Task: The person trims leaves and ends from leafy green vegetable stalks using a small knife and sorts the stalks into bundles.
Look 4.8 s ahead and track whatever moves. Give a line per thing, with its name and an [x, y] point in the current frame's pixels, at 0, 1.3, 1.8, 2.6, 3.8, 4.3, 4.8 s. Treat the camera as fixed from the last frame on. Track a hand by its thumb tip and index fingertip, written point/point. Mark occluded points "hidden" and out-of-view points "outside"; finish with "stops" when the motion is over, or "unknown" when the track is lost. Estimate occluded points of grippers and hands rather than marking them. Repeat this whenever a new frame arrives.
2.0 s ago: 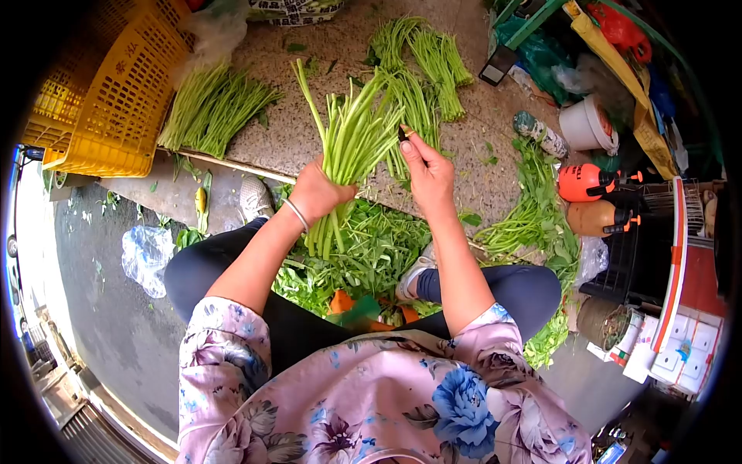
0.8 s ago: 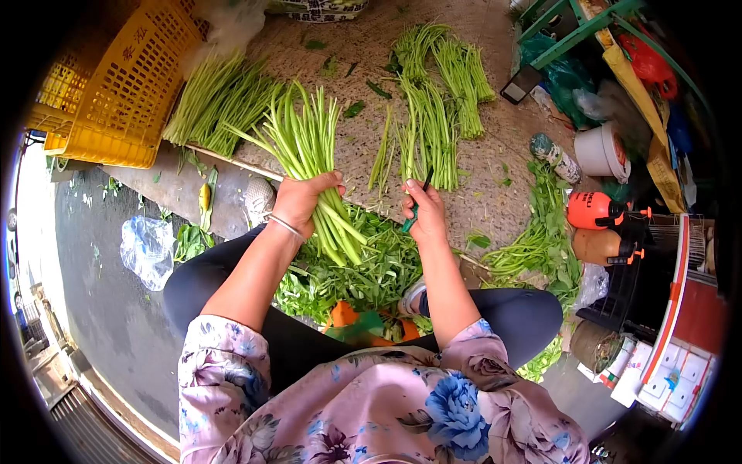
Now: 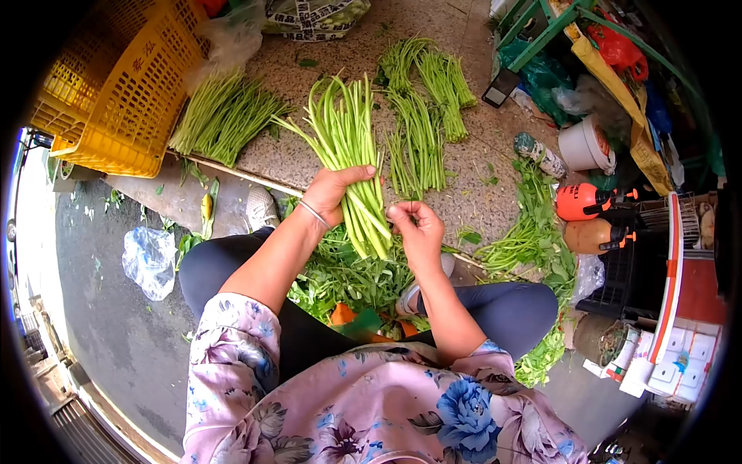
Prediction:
small green-handled knife: [410, 218] [420, 188] [457, 202] hidden [424, 205] stops
bundle of thick green stalks: [351, 165] [374, 175] [376, 177] [347, 182] [344, 135] [338, 154] [284, 118]
left hand: [372, 171]/[372, 166] [390, 209]/[388, 182] [385, 211]/[383, 186] [365, 177]/[369, 174] [335, 158]/[324, 131] [331, 160]/[322, 143] [308, 150]/[305, 139]
right hand: [390, 210]/[394, 208] [411, 186]/[421, 159] [461, 168]/[460, 155] [419, 187]/[420, 188] [314, 171]/[313, 156] [319, 167]/[317, 163] [289, 174]/[297, 163]

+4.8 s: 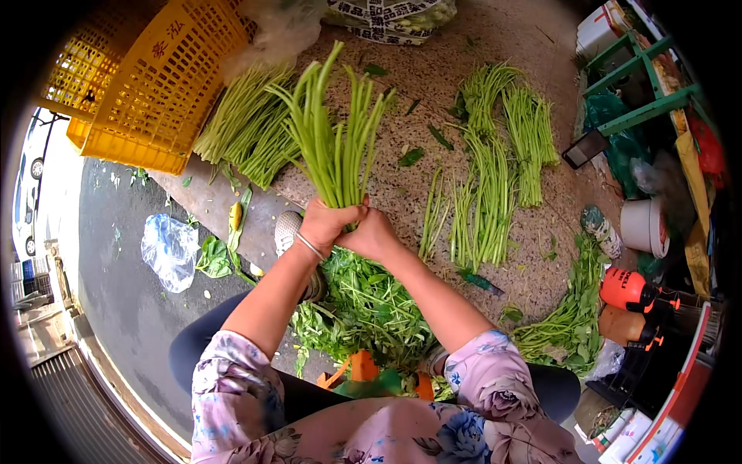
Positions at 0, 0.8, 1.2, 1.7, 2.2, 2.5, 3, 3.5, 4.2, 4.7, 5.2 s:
small green-handled knife: [478, 281] [478, 281] [480, 283] [460, 299] [457, 331] [474, 327] [496, 323] [499, 323] [518, 313] [488, 361] [473, 338]
bundle of thick green stalks: [336, 157] [191, 189] [227, 216] [367, 232] [369, 292] [391, 312] [397, 333] [397, 318] [407, 310] [386, 290] [387, 307]
left hand: [362, 213]/[361, 192] [195, 186]/[202, 179] [224, 192]/[235, 182] [400, 210]/[402, 203] [408, 286]/[405, 280] [458, 340]/[453, 312] [452, 362]/[455, 321] [447, 326]/[444, 300] [465, 344]/[448, 303] [454, 320]/[441, 282] [448, 339]/[444, 309]
right hand: [334, 233]/[346, 216] [353, 313]/[344, 294] [492, 293]/[498, 285] [454, 311]/[459, 304] [455, 344]/[459, 332] [486, 329]/[486, 315] [501, 312]/[497, 314] [533, 325]/[507, 311] [554, 324]/[524, 298] [464, 371]/[467, 358] [455, 351]/[467, 332]

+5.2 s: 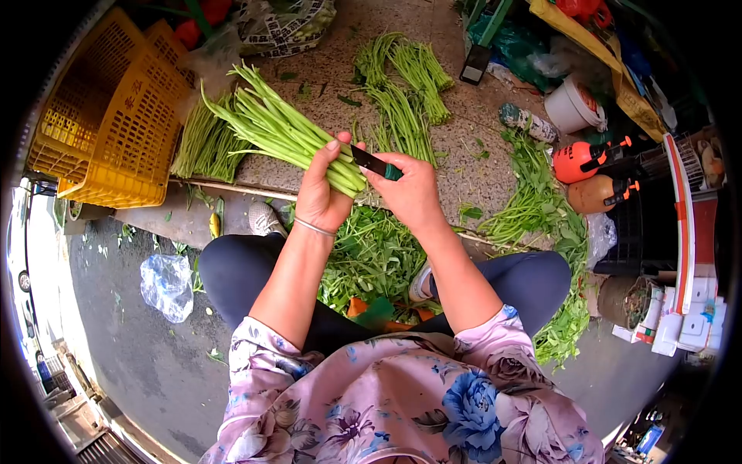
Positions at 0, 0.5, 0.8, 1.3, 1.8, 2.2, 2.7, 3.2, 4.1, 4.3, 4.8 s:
small green-handled knife: [378, 165] [368, 157] [366, 161] [415, 171] [432, 166] [421, 193] [410, 178] [428, 189] [417, 227] [415, 217] [398, 243]
bundle of thick green stalks: [292, 137] [291, 133] [289, 136] [309, 144] [304, 146] [311, 144] [319, 141] [348, 146] [370, 181] [374, 186] [358, 195]
left hand: [339, 145]/[334, 137] [338, 145]/[337, 137] [336, 144]/[338, 141] [323, 141]/[328, 139] [331, 144]/[331, 142] [353, 151]/[347, 144] [378, 163]/[378, 163] [408, 184]/[397, 166] [399, 173]/[400, 173] [405, 178]/[405, 179] [388, 190]/[389, 191]
right hand: [365, 173]/[367, 158] [358, 167]/[367, 155] [360, 172]/[365, 160] [383, 167]/[380, 160] [393, 167]/[392, 159] [422, 169]/[406, 171] [395, 164]/[387, 167] [410, 181]/[404, 185] [411, 223]/[421, 212] [407, 222]/[421, 205] [394, 246]/[398, 243]

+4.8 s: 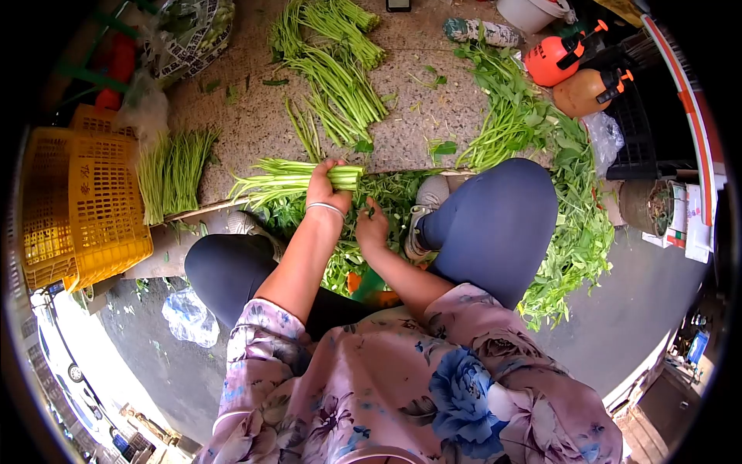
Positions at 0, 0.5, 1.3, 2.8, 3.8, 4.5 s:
small green-handled knife: [369, 209] [370, 203] [373, 190] [378, 78] [383, 84] [343, 142]
bundle of thick green stalks: [299, 181] [300, 179] [265, 172] [252, 108] [237, 123] [229, 146]
left hand: [329, 163]/[331, 163] [327, 166]/[329, 166] [309, 196]/[306, 191] [270, 146]/[259, 149] [268, 148]/[226, 149] [296, 217]/[286, 197]
right hand: [364, 215]/[370, 209] [361, 225]/[357, 227] [357, 187]/[356, 185] [357, 91]/[354, 93] [362, 96]/[358, 97] [332, 156]/[337, 156]

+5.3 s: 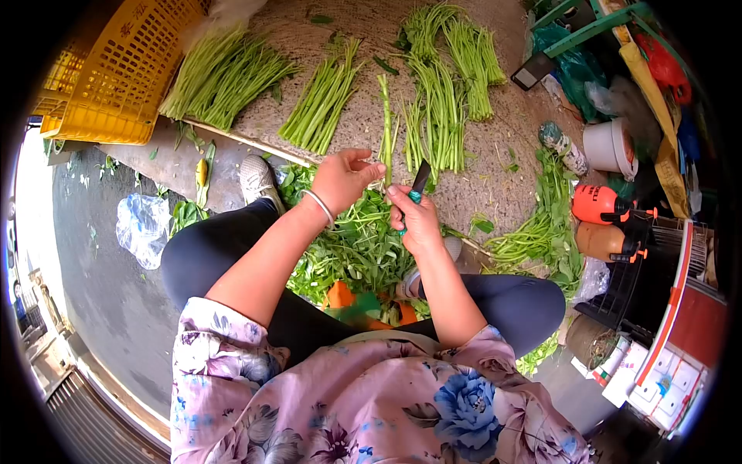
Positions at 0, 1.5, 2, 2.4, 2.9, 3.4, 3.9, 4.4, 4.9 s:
small green-handled knife: [415, 193] [395, 143] [394, 137] [407, 172] [418, 187] [406, 192] [412, 205] [419, 218] [425, 230]
thick green stalk: [386, 133] [332, 149] [325, 138] [373, 146] [352, 137] [358, 137] [355, 140] [359, 145] [365, 173]
thin green stalk: hidden [384, 147] [380, 159] [389, 174] [372, 172] [380, 166] [374, 171] [382, 168] [389, 193]
left hand: [378, 173]/[370, 161] [342, 161]/[343, 151] [337, 157]/[336, 148] [387, 162]/[385, 167] [368, 152]/[368, 158] [379, 154]/[379, 158] [378, 161]/[374, 161] [383, 172]/[381, 168] [378, 201]/[374, 198]
right hand: [393, 189]/[390, 188] [388, 148]/[395, 152] [383, 151]/[387, 157] [392, 173]/[392, 174] [398, 186]/[399, 187] [382, 191]/[386, 193] [381, 218]/[367, 213] [393, 220]/[383, 216] [422, 183]/[412, 168]

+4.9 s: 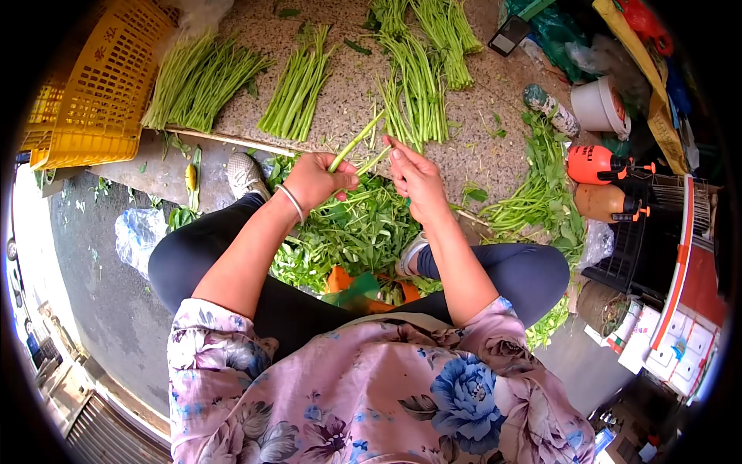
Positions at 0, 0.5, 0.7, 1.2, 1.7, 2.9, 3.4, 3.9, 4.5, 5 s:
small green-handled knife: [408, 200] [397, 132] [410, 157] [410, 184] [401, 169] [462, 176] [448, 181] [400, 125] [410, 155] [407, 183]
thick green stalk: [345, 152] [312, 142] [311, 136] [350, 125] [353, 127] [364, 140] [342, 141] [311, 128] [353, 116] [348, 114]
thin green stalk: [366, 166] [319, 125] [318, 119] hidden hidden hidden hidden hidden hidden hidden
long green stalk: hidden [389, 112] [396, 108] [382, 118] [377, 128] [393, 148] [365, 144] [329, 157] hidden hidden
left hand: [356, 175]/[352, 173] [329, 146]/[331, 148] [328, 140]/[331, 142] [371, 130]/[369, 133] [373, 143]/[372, 146] [373, 173]/[369, 167] [352, 172]/[344, 169] [326, 134]/[331, 134] [379, 129]/[367, 130] [376, 132]/[361, 124]
right hand: [399, 151]/[387, 139] [387, 138]/[399, 139] [402, 135]/[398, 138] [395, 182]/[396, 179] [404, 134]/[390, 120] [483, 151]/[474, 140] [435, 172]/[455, 167] [396, 133]/[402, 135] [388, 159]/[390, 158] [411, 152]/[401, 142]

